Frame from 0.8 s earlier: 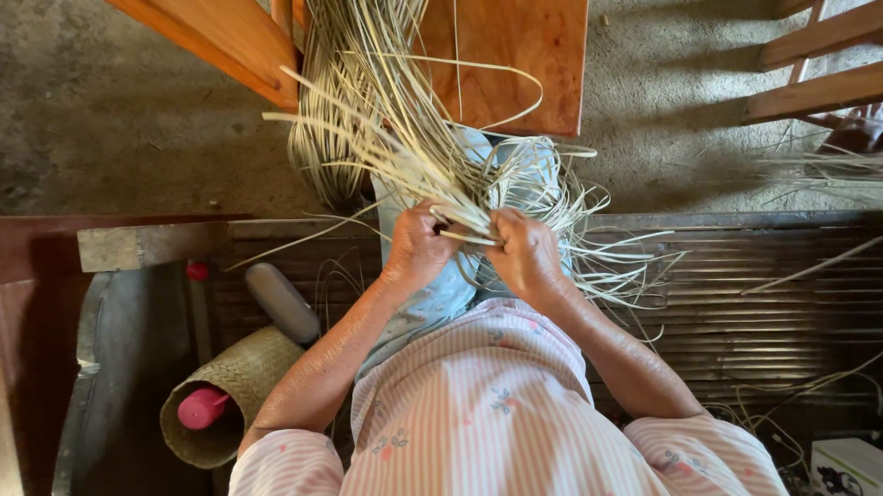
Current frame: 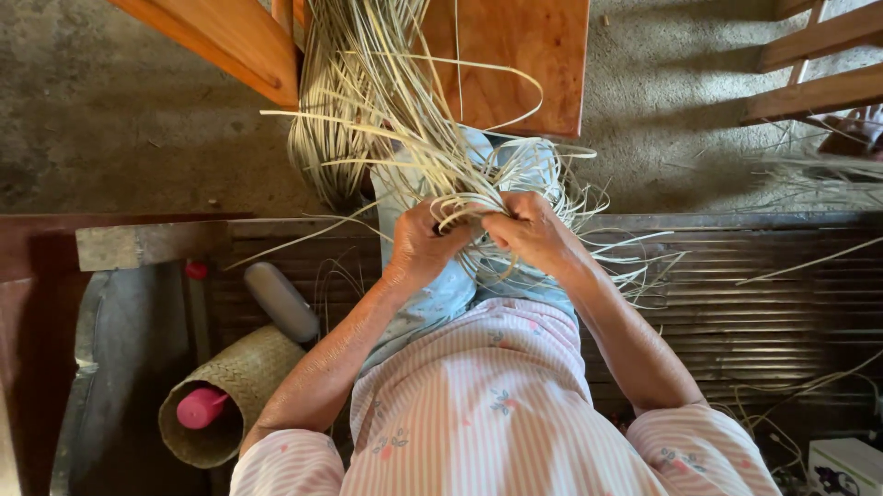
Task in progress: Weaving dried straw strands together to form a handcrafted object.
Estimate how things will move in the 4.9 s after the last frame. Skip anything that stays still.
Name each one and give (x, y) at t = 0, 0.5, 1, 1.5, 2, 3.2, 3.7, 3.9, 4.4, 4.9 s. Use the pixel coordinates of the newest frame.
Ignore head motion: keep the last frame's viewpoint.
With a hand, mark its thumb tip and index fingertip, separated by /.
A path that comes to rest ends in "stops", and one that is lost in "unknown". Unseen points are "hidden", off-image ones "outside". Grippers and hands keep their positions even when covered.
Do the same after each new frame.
left hand: (473, 226)/(468, 223) (467, 223)/(467, 218) (466, 221)/(463, 223) (475, 230)/(466, 224) (473, 227)/(471, 223) (466, 219)/(467, 222) (478, 220)/(477, 223) (471, 232)/(469, 230) (477, 228)/(475, 225) (486, 220)/(488, 218)
right hand: (480, 227)/(501, 247) (462, 216)/(492, 221) (486, 232)/(508, 233) (484, 244)/(497, 254) (481, 246)/(490, 251) (475, 240)/(504, 245) (499, 235)/(525, 251) (479, 246)/(499, 265) (483, 250)/(487, 252) (500, 224)/(514, 237)

